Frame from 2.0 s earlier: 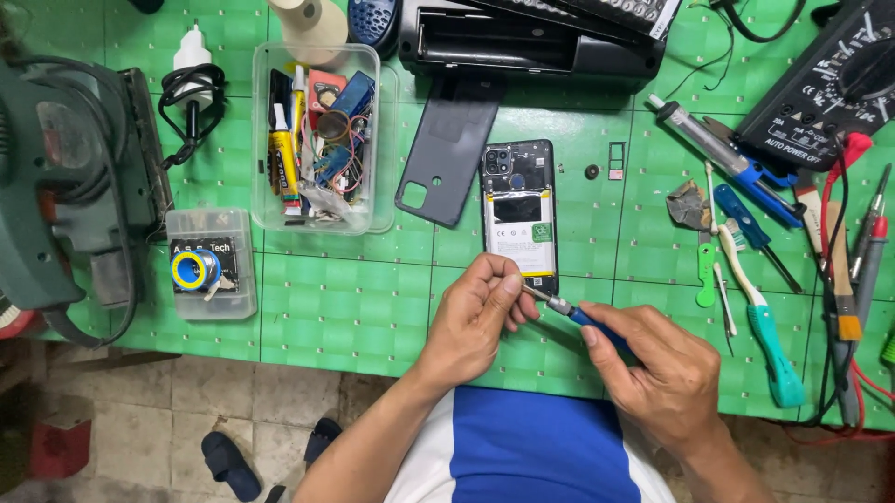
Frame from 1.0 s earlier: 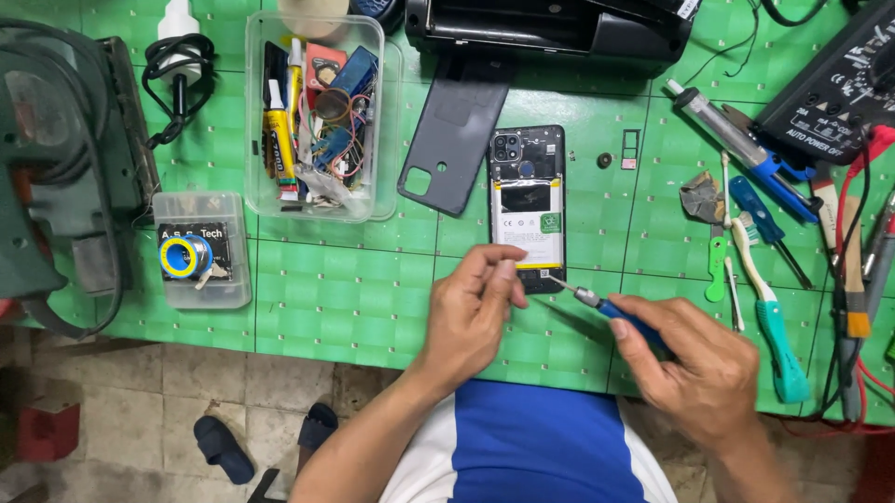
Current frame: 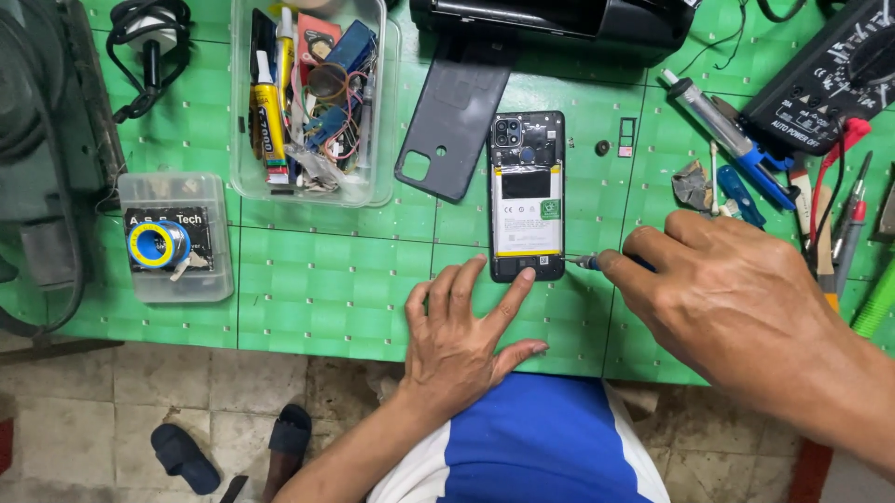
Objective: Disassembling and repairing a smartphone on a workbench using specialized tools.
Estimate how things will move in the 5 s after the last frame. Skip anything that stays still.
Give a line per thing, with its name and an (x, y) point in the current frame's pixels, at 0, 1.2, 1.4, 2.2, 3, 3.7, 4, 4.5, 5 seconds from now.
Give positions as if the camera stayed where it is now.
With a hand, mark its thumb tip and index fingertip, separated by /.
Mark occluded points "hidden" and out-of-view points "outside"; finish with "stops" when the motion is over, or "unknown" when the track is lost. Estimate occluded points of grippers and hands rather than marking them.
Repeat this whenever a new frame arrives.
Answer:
blue precision screwdriver: (615, 263) (590, 259) (595, 261) (600, 264) (589, 262) (586, 261) (586, 260) (581, 263) hidden
left hand: (549, 345)/(529, 272) (549, 338)/(532, 271) (550, 336)/(532, 271) (521, 327)/(505, 313) stops
right hand: (636, 260)/(644, 284) (595, 259)/(648, 288) (653, 263)/(627, 257) (628, 251)/(641, 264) (609, 259)/(643, 276) (638, 263)/(635, 284) (584, 256)/(647, 287) (651, 260)/(623, 269) (653, 263)/(636, 287)

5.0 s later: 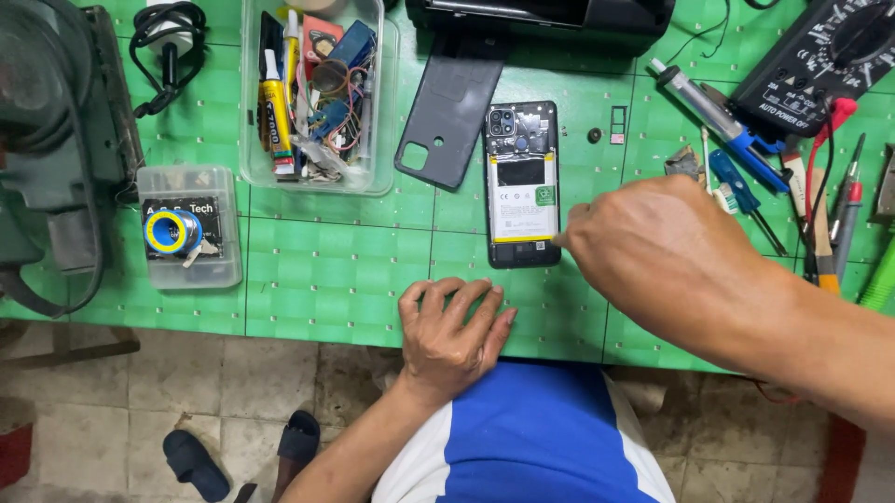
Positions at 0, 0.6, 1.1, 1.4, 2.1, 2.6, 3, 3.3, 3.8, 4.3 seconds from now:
blue precision screwdriver: hidden hidden hidden hidden hidden hidden hidden hidden (666, 221) (633, 188)
right hand: (643, 242)/(626, 264) (645, 235)/(621, 256) (630, 233)/(604, 240) (629, 235)/(598, 242) (623, 237)/(606, 250) (611, 242)/(592, 246) (609, 242)/(596, 252) (613, 243)/(605, 262) (671, 229)/(668, 204) (635, 196)/(636, 174)

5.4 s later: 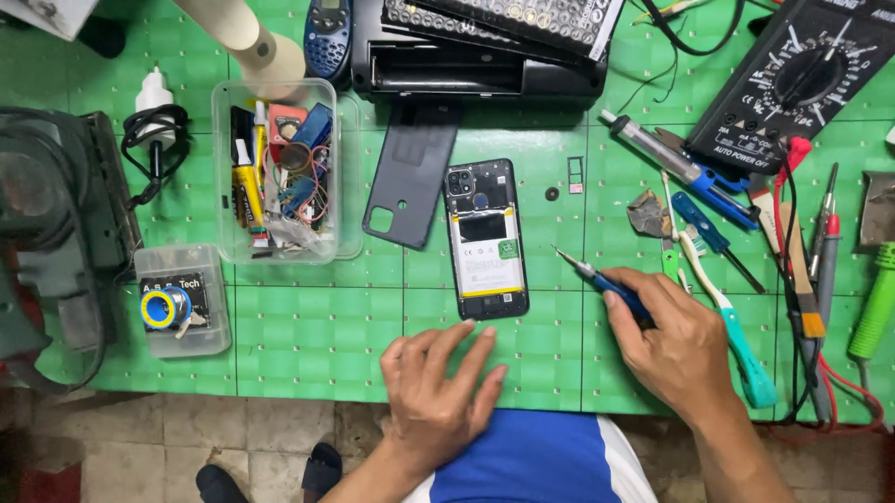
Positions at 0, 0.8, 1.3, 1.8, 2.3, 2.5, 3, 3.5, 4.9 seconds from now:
blue precision screwdriver: (610, 286) (623, 312) (632, 315) (620, 349) (603, 358) stops
left hand: (505, 364)/(492, 334) (558, 303)/(560, 265) (539, 279)/(554, 269) (537, 316)/(550, 302) (530, 315)/(544, 318) (530, 317)/(541, 322) (532, 317)/(542, 324) (537, 321)/(545, 328) (487, 345)/(514, 328)
right hand: (614, 295)/(608, 274) (628, 321)/(625, 299) (634, 324)/(634, 303) (614, 354)/(619, 334) (606, 367)/(605, 348) stops

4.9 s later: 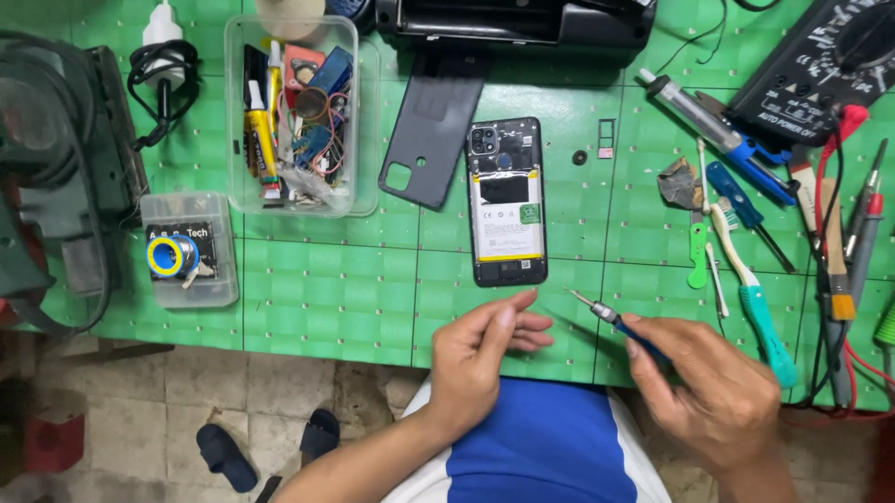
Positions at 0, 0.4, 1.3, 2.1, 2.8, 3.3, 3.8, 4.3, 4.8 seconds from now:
blue precision screwdriver: (626, 328) (611, 312) (574, 279) (566, 275) (541, 276) stops
left hand: (510, 311)/(536, 296) (519, 343)/(514, 321) (534, 330)/(523, 286) (532, 327)/(524, 285) (532, 326)/(524, 285) (533, 331)/(522, 293) (533, 338)/(523, 309) stops
right hand: (631, 341)/(630, 325) (624, 327)/(620, 305) (603, 278)/(594, 303) (583, 280)/(580, 297) (604, 278)/(601, 305) (606, 277)/(598, 295) (601, 272)/(587, 283) (549, 280)/(603, 288) (539, 283)/(600, 295)

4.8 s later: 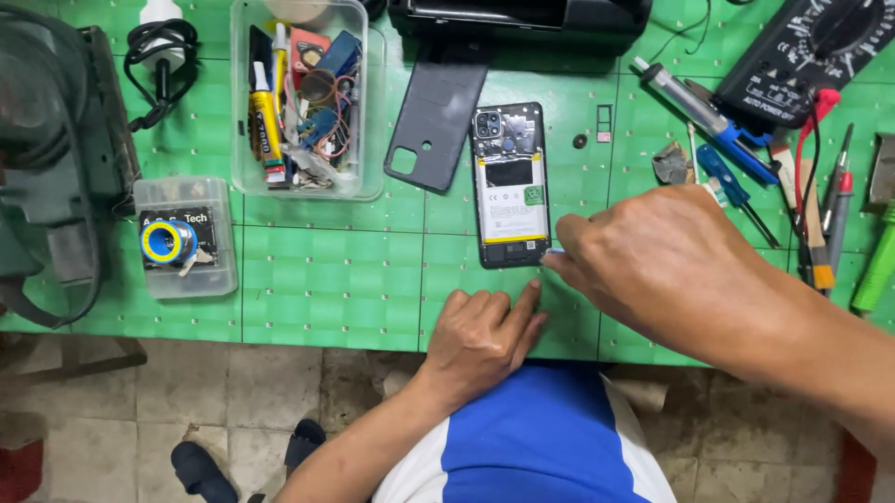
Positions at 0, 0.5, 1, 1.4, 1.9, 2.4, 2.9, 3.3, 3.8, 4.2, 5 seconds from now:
blue precision screwdriver: (559, 253) (577, 245) (570, 248) (570, 248) (569, 252) (568, 253) (566, 255) (565, 253) (564, 250) (558, 253) (677, 265)
left hand: (544, 312)/(538, 283) (544, 312)/(539, 281) (544, 311)/(539, 284) (544, 312)/(536, 283) (545, 310)/(537, 282) (542, 310)/(536, 284) (544, 312)/(533, 279) (543, 311)/(533, 279) (544, 310)/(533, 278) (544, 310)/(533, 279) (312, 111)/(275, 89)
right hand: (555, 255)/(615, 263) (558, 248)/(626, 252) (555, 246)/(628, 255) (558, 253)/(618, 253) (561, 257)/(607, 251) (553, 267)/(608, 246) (559, 264)/(606, 259) (555, 263)/(614, 262) (556, 257)/(606, 260) (564, 257)/(597, 266) (679, 287)/(676, 253)

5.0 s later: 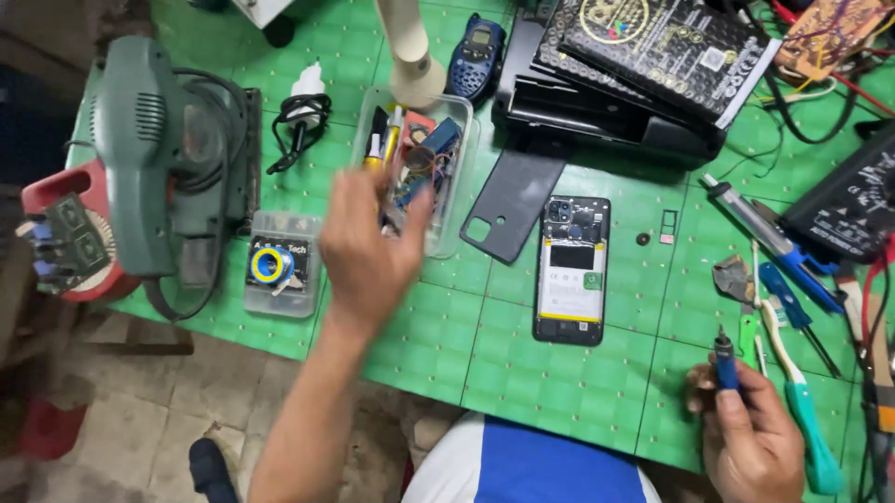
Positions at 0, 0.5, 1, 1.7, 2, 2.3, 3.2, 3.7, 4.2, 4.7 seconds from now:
cream desk lamp: (404, 34) (411, 31) (386, 110) (330, 288) (406, 285) (413, 289) (420, 291) (428, 291) (384, 293) (385, 295)
left hand: (427, 190)/(401, 169) (441, 30)/(396, 20) unknown
right hand: (727, 395)/(727, 360) (718, 390)/(715, 370) (723, 386)/(724, 371) (712, 387)/(720, 369) (709, 385)/(718, 370) (710, 385)/(720, 373) (701, 389)/(722, 373) (704, 388)/(724, 371) (702, 387)/(720, 377) (704, 390)/(721, 369)

